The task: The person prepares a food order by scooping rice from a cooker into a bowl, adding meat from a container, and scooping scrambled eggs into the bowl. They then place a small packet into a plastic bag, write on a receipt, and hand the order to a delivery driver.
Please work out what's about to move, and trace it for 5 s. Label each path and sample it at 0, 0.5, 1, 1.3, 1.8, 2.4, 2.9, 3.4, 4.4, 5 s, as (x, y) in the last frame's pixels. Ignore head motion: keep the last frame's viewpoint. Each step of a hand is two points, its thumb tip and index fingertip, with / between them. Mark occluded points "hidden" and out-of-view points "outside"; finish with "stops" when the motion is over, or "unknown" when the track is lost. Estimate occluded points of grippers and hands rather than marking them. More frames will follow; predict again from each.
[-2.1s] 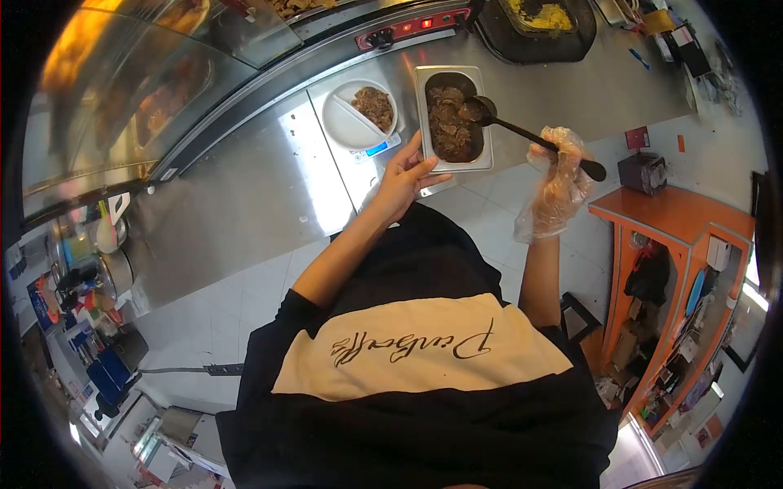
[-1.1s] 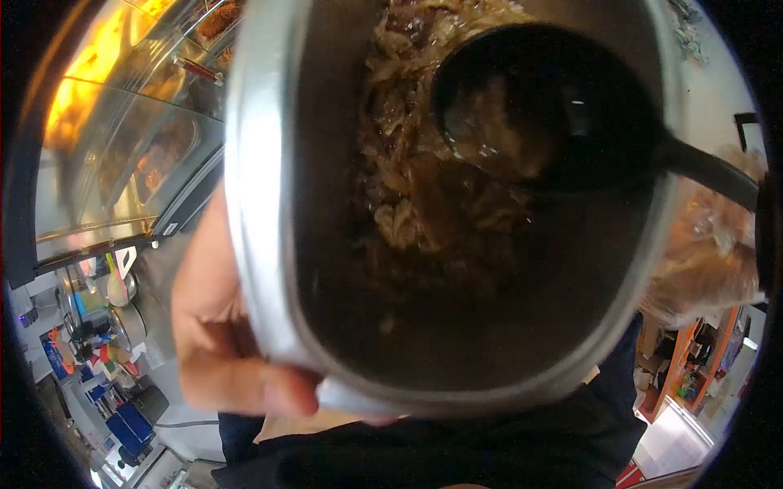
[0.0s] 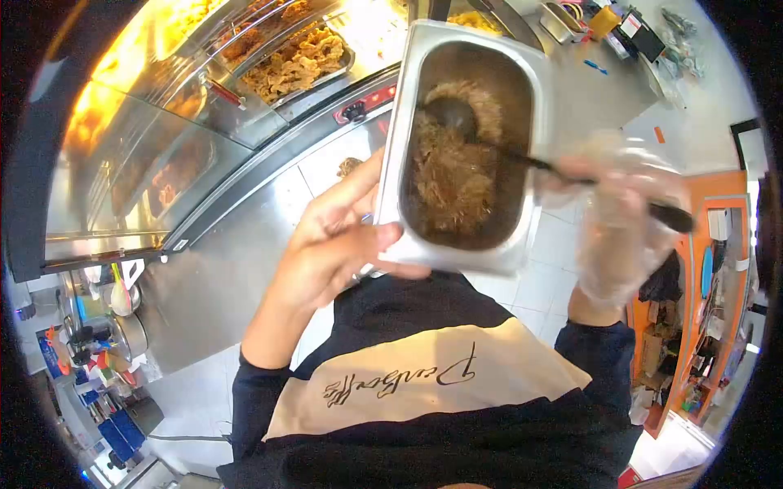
steel pan of meat: (462, 147) (448, 167) (436, 183) (425, 189) (417, 188) (416, 191) (416, 191) (403, 112) (362, 24) (362, 24)
long black serving spoon: (544, 166) (499, 177) (453, 201) (464, 180) (379, 177) (392, 179) (435, 213) (429, 124) hidden hidden
white divided bowl: (343, 174) (343, 174) (343, 174) (343, 174) (343, 174) (343, 174) (343, 174) (343, 174) (343, 183) (433, 147)
left hand: (393, 239)/(394, 150) (426, 209)/(420, 176) (422, 221)/(418, 193) (414, 226)/(407, 199) (406, 229)/(402, 211) (388, 238)/(390, 232) (403, 247)/(406, 245) (383, 237)/(389, 238) (322, 198)/(317, 192) (391, 214)/(371, 194)
right hand: (621, 185)/(617, 171) (545, 176)/(535, 172) (464, 202)/(462, 194) (500, 185)/(491, 183) (401, 187)/(397, 184) (411, 187)/(409, 182) (439, 236)/(445, 223) (435, 133)/(430, 138) (363, 177)/(370, 168) (449, 160)/(448, 157)

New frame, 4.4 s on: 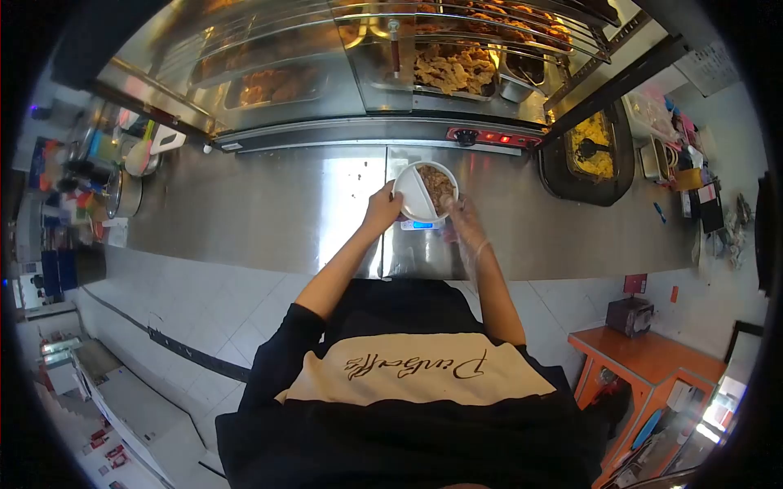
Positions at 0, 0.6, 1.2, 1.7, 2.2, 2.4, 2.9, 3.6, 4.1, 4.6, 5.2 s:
white divided bowl: (426, 191) (512, 208) (535, 208) stops
sliding glass warmer door: (306, 61) (306, 61) (308, 53) (434, 45) (478, 55) stops
paper receipt: hidden hidden hidden hidden hidden hidden hidden (209, 12) (615, 291) (669, 293) (574, 133)
smoky plastic food cover: (590, 149) (590, 149) (590, 149) (590, 149) (590, 149) (590, 149) (590, 149) (590, 149) (590, 149) (590, 149) (588, 132)
left hand: (403, 193)/(398, 184) (450, 242)/(442, 214) (406, 250)/(403, 227) (394, 263)/(391, 243) (389, 224)/(415, 209) (275, 175)/(289, 152) (113, 185)/(119, 174) (169, 115)/(170, 112) (452, 163)/(461, 155) (645, 320)/(676, 274) (593, 164)/(573, 145)
right hand: (450, 199)/(454, 192) (520, 227)/(519, 223) (416, 114)/(427, 94) (501, 56)/(513, 53) (484, 62)/(528, 54) (259, 109)/(299, 77) (171, 115)/(180, 73) (210, 59)/outside (565, 345)/(655, 259) (648, 330)/(687, 280) (619, 186)/(610, 194)

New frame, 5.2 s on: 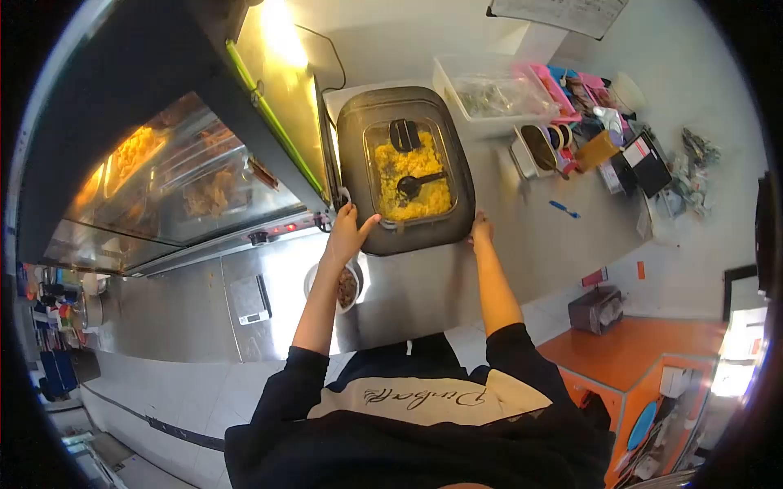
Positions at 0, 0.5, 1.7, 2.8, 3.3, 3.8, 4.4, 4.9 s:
paper receipt: (345, 196) (345, 201) hidden (406, 259) (406, 260) (391, 272) (326, 336) (325, 333)
smoky plastic food cover: (406, 169) (403, 163) (382, 80) stops
short black scoop: (417, 183) (417, 183) (414, 184) (421, 207) (401, 212) (424, 215) (331, 277) (320, 286)
left hand: (376, 220)/(354, 206) (372, 211)/(354, 214) (387, 245)/(382, 260) (401, 230)/(375, 215) (401, 233)/(376, 217) (391, 248)/(385, 241) (314, 319)/(313, 311) (311, 318)/(310, 307)
right hand: (477, 208)/(474, 220) (477, 196)/(475, 206) (422, 172)/(423, 162) (425, 216)/(429, 203) (408, 219)/(408, 204) (424, 204)/(424, 209) (341, 290)/(333, 275) (338, 301)/(324, 279)

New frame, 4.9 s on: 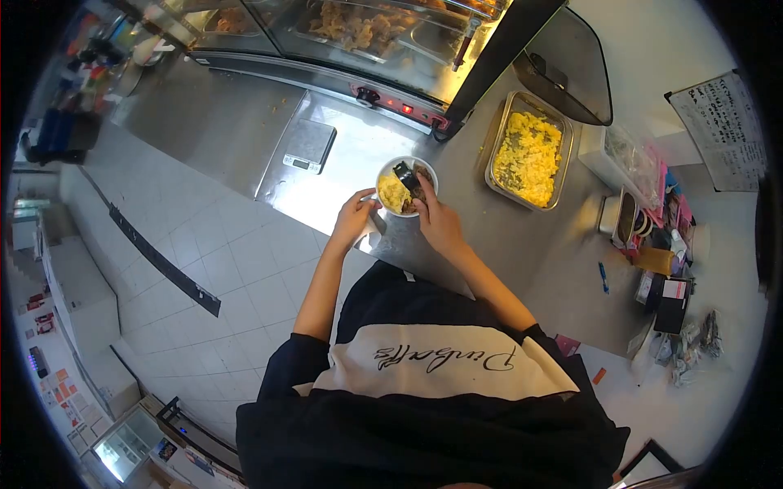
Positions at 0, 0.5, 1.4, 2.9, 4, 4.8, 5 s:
paper receipt: (372, 225) (369, 226) (361, 222) (361, 231) (578, 210) (664, 235) (655, 227)
smoky plastic food cover: (565, 66) (565, 66) (565, 66) (580, 94) (538, 129) (547, 132) (547, 132)
short black scoop: (409, 180) (422, 199) (513, 173) (540, 172) stops
left hand: (371, 202)/(375, 191) (372, 200)/(376, 190) (365, 197)/(368, 191) (357, 210)/(357, 210) (557, 259)/(575, 154) (657, 272)/(662, 202) (656, 271)/(653, 198)
right hand: (417, 204)/(421, 177) (423, 217)/(436, 199) (504, 189)/(515, 180) (638, 172)/(634, 162) (545, 199)/(523, 191) (641, 160)/(642, 161) (625, 161)/(627, 160)

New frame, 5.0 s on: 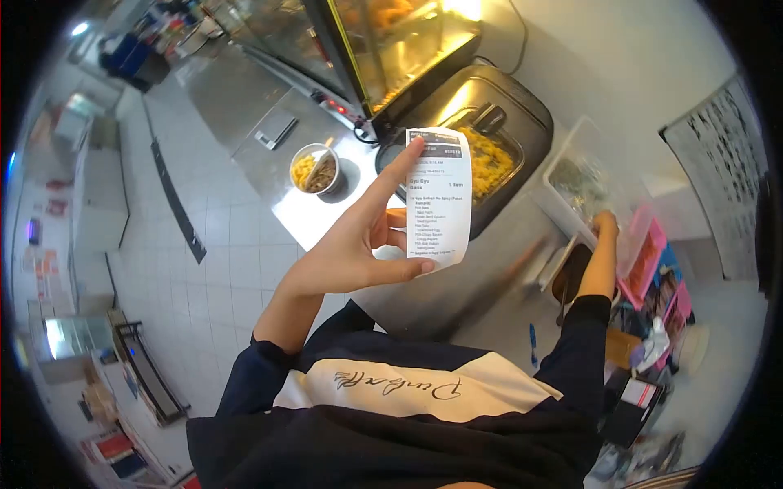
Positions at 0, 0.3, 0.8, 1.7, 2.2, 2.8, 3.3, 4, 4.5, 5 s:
white divided bowl: (316, 169) (316, 169) (316, 169) (316, 169) (316, 169) (316, 169) (316, 169) (426, 256) (439, 274) (439, 274)
paper receipt: (438, 199) (451, 218) (405, 217) (357, 219) (279, 216) (211, 226) (213, 223) (334, 234) (510, 308) (496, 324)
small clear packet of greens: hidden hidden hidden (612, 220) (538, 189) (332, 166) (352, 215) (445, 296) hidden hidden
left hand: (447, 280)/(439, 155) (456, 288)/(436, 171) (386, 296)/(375, 171) (337, 290)/(319, 183) (261, 270)/(233, 185) (195, 268)/(172, 208) (191, 271)/(166, 203) (302, 299)/(297, 193) (513, 338)/(529, 296) (498, 340)/(509, 319)
right hand: (599, 213)/(604, 214) (596, 207)/(603, 202) (619, 216)/(622, 212) (615, 215)/(617, 219) (542, 199)/(546, 183) (339, 161)/(337, 158) (345, 188)/(349, 195) (448, 268)/(449, 277) (629, 303)/(631, 302) (540, 341)/(539, 330)

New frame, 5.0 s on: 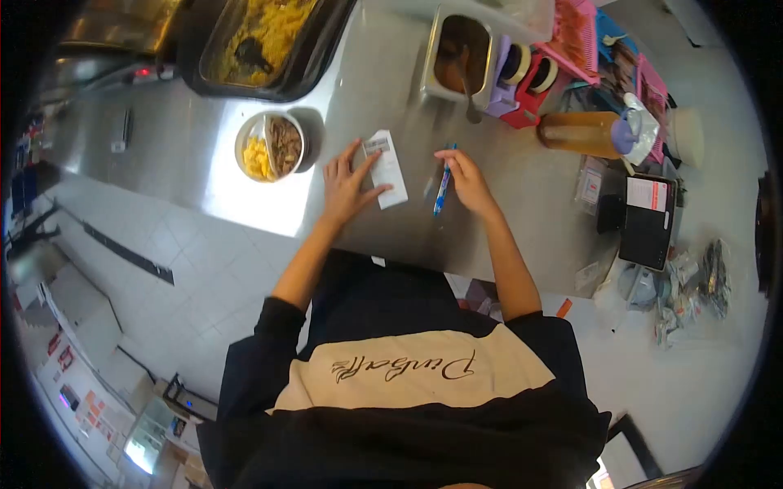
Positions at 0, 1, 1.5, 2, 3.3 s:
blue pen: (444, 178) (401, 197) (410, 196) (420, 191) (393, 201)
left hand: (386, 187)/(378, 153) (393, 199)/(376, 146) (395, 205)/(375, 145) (393, 199)/(369, 142) (427, 262)/(435, 241)
right hand: (451, 164)/(442, 150) (380, 181)/(384, 178) (384, 179)/(389, 179) (393, 177)/(399, 184) (514, 242)/(519, 236)

